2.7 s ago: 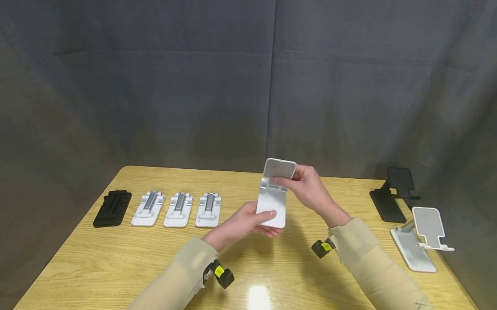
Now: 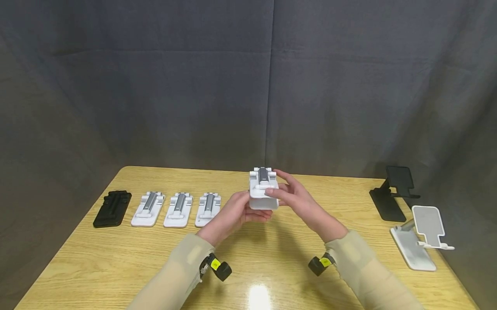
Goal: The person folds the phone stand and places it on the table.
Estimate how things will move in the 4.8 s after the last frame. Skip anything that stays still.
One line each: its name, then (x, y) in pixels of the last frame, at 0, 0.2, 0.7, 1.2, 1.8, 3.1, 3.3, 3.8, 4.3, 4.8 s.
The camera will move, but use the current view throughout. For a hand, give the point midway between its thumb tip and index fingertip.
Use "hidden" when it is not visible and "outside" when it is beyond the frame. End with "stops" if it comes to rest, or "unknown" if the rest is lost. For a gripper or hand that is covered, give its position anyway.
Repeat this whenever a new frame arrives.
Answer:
white folding phone stand: (263, 189) (263, 188) (263, 189) (261, 189) (248, 200) (242, 211) stops
left hand: (264, 191) (260, 189) (262, 186) (262, 194) (250, 203) (242, 213) (241, 213) (238, 213) (235, 215) (233, 215)
right hand: (272, 178) (272, 179) (270, 181) (268, 186) (270, 197) (309, 185) (325, 182) (372, 180) (409, 185) (423, 201)

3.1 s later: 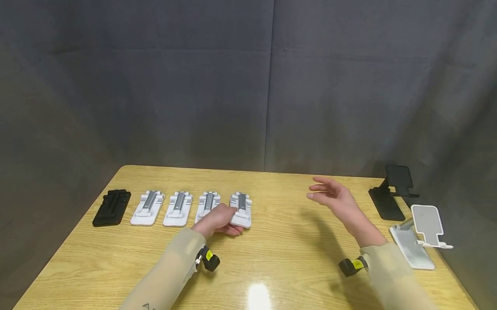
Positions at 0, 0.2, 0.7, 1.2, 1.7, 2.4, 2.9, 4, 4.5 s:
white folding phone stand: (419, 237) (419, 237) (419, 237) (419, 237) (419, 237) (414, 235) (412, 235) (378, 213) (365, 200)
left hand: (242, 212) (241, 213) (237, 212) (234, 214) (233, 214) (231, 214) (228, 215) (236, 196) (246, 197)
right hand: (309, 184) (324, 181) (371, 179) (408, 185) (422, 201) (412, 212) (410, 210) (377, 191) (366, 178)

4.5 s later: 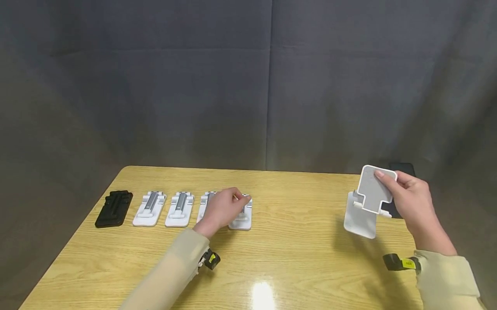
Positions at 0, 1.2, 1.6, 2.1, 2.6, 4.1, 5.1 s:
white folding phone stand: (370, 201) (317, 186) (297, 184) (289, 185) (282, 180) (287, 187) (284, 187)
left hand: (248, 197) (273, 202) (281, 202) (282, 201) (278, 197) (282, 204) (281, 205)
right hand: (370, 176) (320, 161) (302, 160) (292, 162) (282, 170) (284, 169) (295, 160)

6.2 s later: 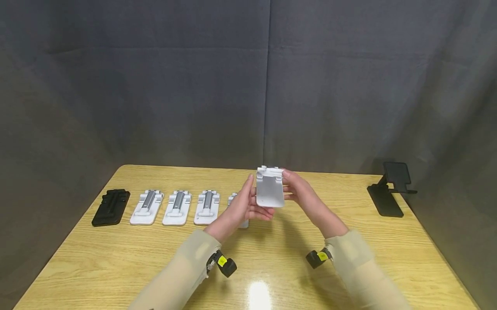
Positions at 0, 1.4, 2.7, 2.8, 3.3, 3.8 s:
white folding phone stand: (269, 187) (268, 185) (275, 209) stops
left hand: (264, 185) (265, 192) (267, 210) stops
right hand: (279, 172) (276, 183) (282, 206) (282, 206) (282, 211) (294, 201)

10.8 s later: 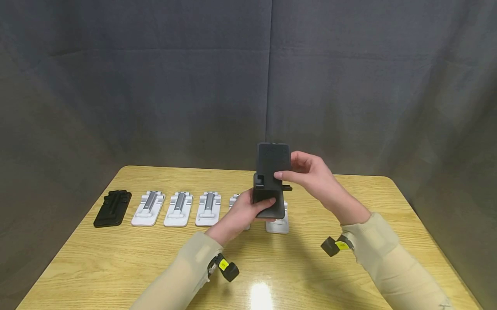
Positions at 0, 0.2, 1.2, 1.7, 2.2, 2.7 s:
left hand: (274, 192) (275, 192) (280, 196) (280, 197) (283, 199) unknown

